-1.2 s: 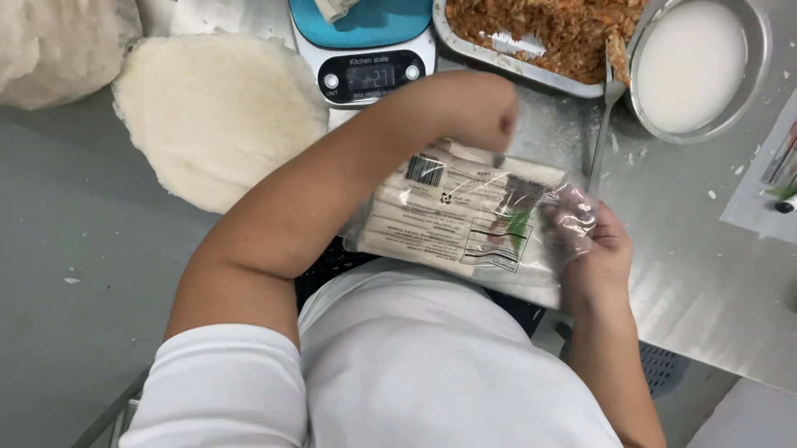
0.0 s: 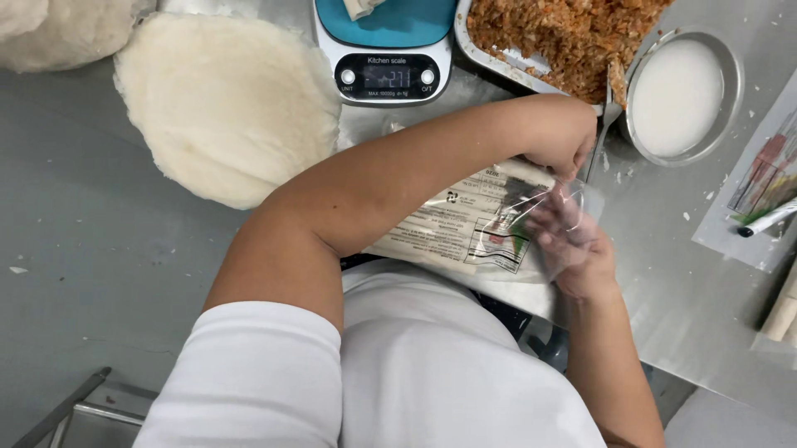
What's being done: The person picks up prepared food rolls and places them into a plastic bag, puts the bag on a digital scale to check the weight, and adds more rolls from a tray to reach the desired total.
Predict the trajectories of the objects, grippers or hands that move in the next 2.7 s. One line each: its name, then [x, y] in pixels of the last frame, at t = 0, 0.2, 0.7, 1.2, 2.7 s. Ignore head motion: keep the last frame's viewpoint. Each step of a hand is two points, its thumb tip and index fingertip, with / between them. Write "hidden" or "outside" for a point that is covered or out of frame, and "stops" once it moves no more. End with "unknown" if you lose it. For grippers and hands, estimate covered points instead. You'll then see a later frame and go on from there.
clear printed plastic bag of rolls: [463, 219] [461, 217] [453, 213] [460, 214] [452, 202]
white spring roll: [513, 169] [507, 166] [494, 160] hidden [470, 152]
left hand: [569, 178]/[568, 176] [486, 139]/[487, 148] [467, 134]/[447, 145] [555, 159]/[545, 164] [434, 236]/[443, 144]
right hand: [534, 237]/[557, 193] [551, 211]/[558, 204] [518, 220]/[506, 191] [532, 196]/[544, 167] [510, 226]/[511, 188]

